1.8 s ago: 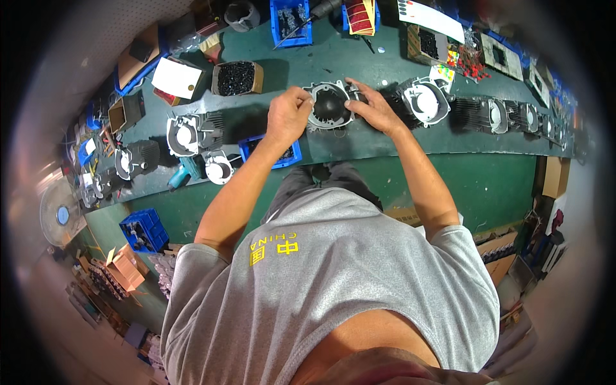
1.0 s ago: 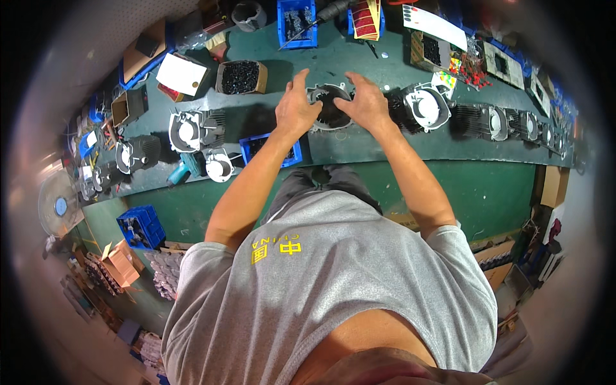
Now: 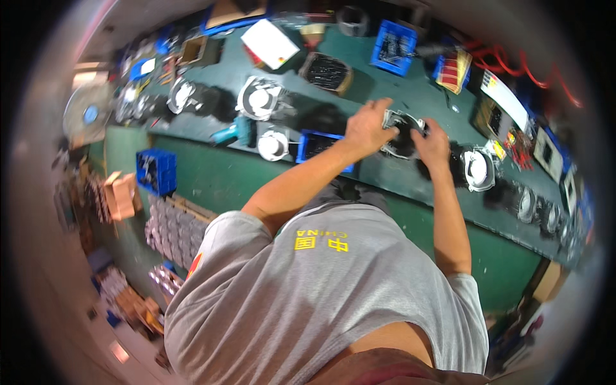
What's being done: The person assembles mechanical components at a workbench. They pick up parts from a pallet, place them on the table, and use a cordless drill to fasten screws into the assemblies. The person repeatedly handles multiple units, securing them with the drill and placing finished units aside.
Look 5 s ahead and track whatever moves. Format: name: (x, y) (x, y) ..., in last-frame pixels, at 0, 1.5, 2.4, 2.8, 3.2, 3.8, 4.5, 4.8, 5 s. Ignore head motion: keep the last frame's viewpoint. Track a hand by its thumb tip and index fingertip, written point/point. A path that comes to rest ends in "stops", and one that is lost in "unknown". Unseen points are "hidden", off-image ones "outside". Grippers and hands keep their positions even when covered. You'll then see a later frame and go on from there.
round silver metal end cover: (274, 144) (273, 159) (411, 146) (414, 151) (398, 138) (409, 140) stops
left hand: (395, 131)/(387, 101) (275, 174)/(263, 152) (395, 156)/(402, 125) (395, 160)/(405, 131) (385, 151)/(384, 121) (396, 151)/(400, 125) unknown
right hand: (414, 131)/(422, 121) (419, 133)/(423, 130) (415, 120)/(404, 103) (414, 123)/(406, 110) (437, 93)/(433, 76) (425, 114)/(420, 99) (410, 115)/(402, 104) stops

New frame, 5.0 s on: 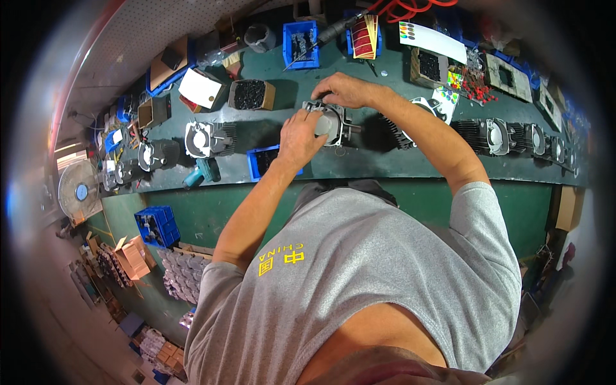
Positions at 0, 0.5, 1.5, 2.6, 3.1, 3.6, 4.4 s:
teal cordless drill: (204, 171) (204, 171) (204, 171) (204, 171) (206, 173) (211, 174) (198, 201)
left hand: (324, 136)/(320, 114) (324, 137)/(321, 115) (323, 136)/(319, 122) (229, 189)/(222, 173) (202, 181)/(197, 164) (209, 183)/(203, 171) (218, 212)/(219, 205)
right hand: (325, 102)/(315, 96) (334, 108)/(334, 99) (322, 104)/(320, 100) (333, 84)/(331, 76) (328, 82)/(325, 77) (326, 69)/(330, 66) (312, 145)/(309, 140)

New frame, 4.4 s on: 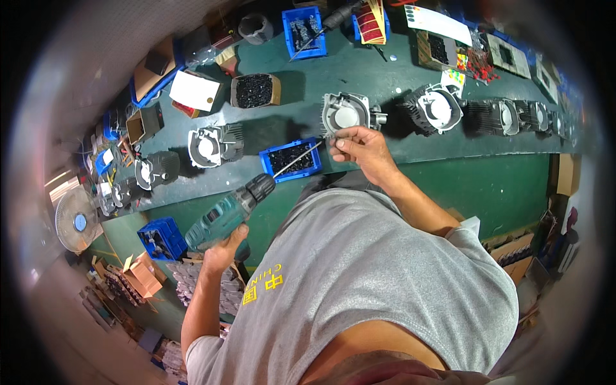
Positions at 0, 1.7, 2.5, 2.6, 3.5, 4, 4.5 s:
teal cordless drill: (221, 219) (261, 153) (335, 75) (336, 77) (323, 77) stops
left hand: (245, 227)/(242, 218) (279, 167)/(277, 161) (321, 103)/(320, 81) (323, 105)/(322, 83) (313, 104)/(309, 79) (305, 107)/(303, 82) (308, 108)/(308, 81)
right hand: (340, 141)/(335, 135) (356, 114)/(362, 92) (359, 113)/(356, 95) stops

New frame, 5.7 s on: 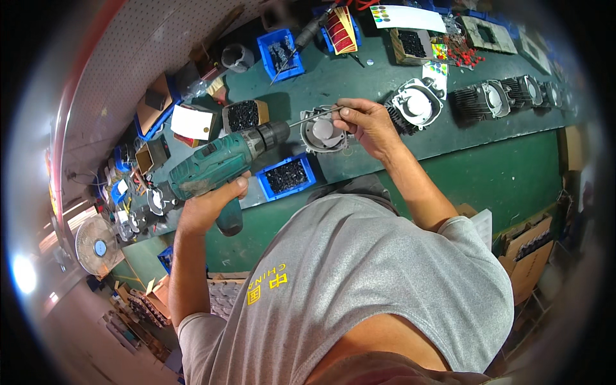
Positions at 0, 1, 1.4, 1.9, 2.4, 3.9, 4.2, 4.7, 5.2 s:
teal cordless drill: (217, 164) (221, 188) (215, 196) (247, 194) (261, 187) (261, 123) (263, 134) (215, 134) (209, 205)
left hand: (244, 181)/(244, 172) (244, 199)/(239, 186) (239, 201)/(237, 192) (259, 201)/(249, 189) (256, 200)/(250, 187) (272, 153)/(265, 131) (269, 159)/(261, 137) (236, 154)/(229, 137) (227, 202)/(223, 193)
right hand: (344, 109)/(338, 102) (336, 118)/(329, 112) (323, 123)/(326, 89) (327, 140)/(323, 101) (326, 141)/(322, 103) (327, 141)/(321, 103) (326, 140)/(321, 102) (329, 127)/(338, 98) (321, 108)/(323, 92)

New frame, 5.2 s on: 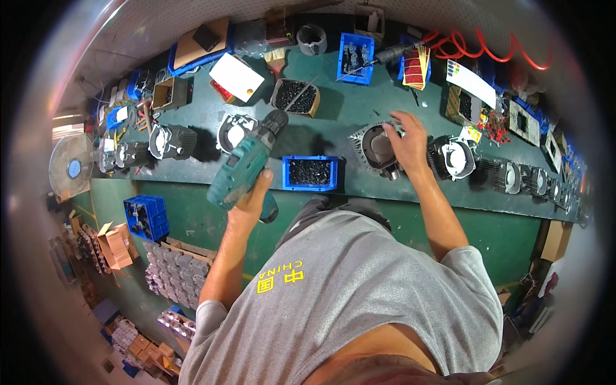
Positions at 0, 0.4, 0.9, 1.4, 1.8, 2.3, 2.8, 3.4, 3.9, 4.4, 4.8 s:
teal cordless drill: (243, 167) (232, 185) (225, 180) (244, 167) (271, 171) (267, 182) (282, 171) (306, 149) (334, 140) (361, 112) (354, 110)
left hand: (266, 172)/(263, 161) (254, 186)/(250, 177) (246, 184)/(245, 175) (265, 181)/(266, 168) (295, 188)/(295, 175) (291, 202)/(286, 186) (305, 193)/(298, 191) (318, 171)/(316, 157) (337, 161)/(334, 136) (355, 134)/(350, 112) (347, 136)/(346, 110)
right hand: (386, 125)/(393, 113) (303, 104)/(302, 106) (300, 99)/(300, 98) (379, 123)/(377, 115) (400, 133)/(395, 125) (391, 142)/(381, 128) (401, 130)/(395, 124) (386, 137)/(388, 130) stops

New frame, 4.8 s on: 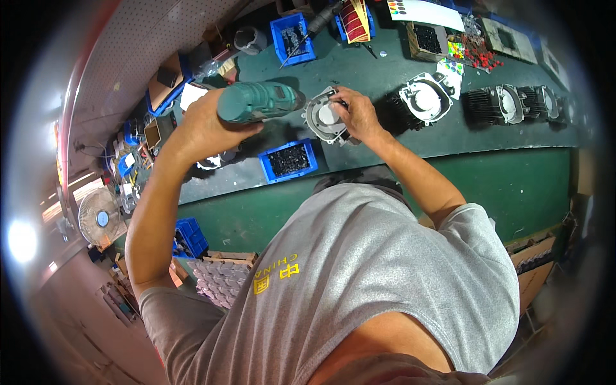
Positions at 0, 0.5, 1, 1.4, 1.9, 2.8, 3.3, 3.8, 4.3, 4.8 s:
teal cordless drill: (256, 102) (235, 150) (220, 162) (210, 176) (214, 174) (250, 171) (257, 122) (258, 125) (263, 128) (210, 181)
left hand: (257, 128)/(252, 105) (264, 162)/(257, 147) (245, 171)/(245, 165) (234, 184)/(234, 174) (237, 184)/(233, 176) (264, 183)/(256, 172) (266, 144)/(256, 125) (264, 145)/(252, 126) (267, 150)/(260, 131) (232, 178)/(221, 169)
right hand: (335, 105)/(334, 99) (352, 89)/(346, 82) (344, 106)/(336, 100) (330, 106)/(319, 80) (342, 125)/(317, 91) (336, 126)/(319, 93) (336, 127)/(319, 94) (335, 126)/(317, 94) (337, 127)/(318, 94) (313, 105)/(308, 88)

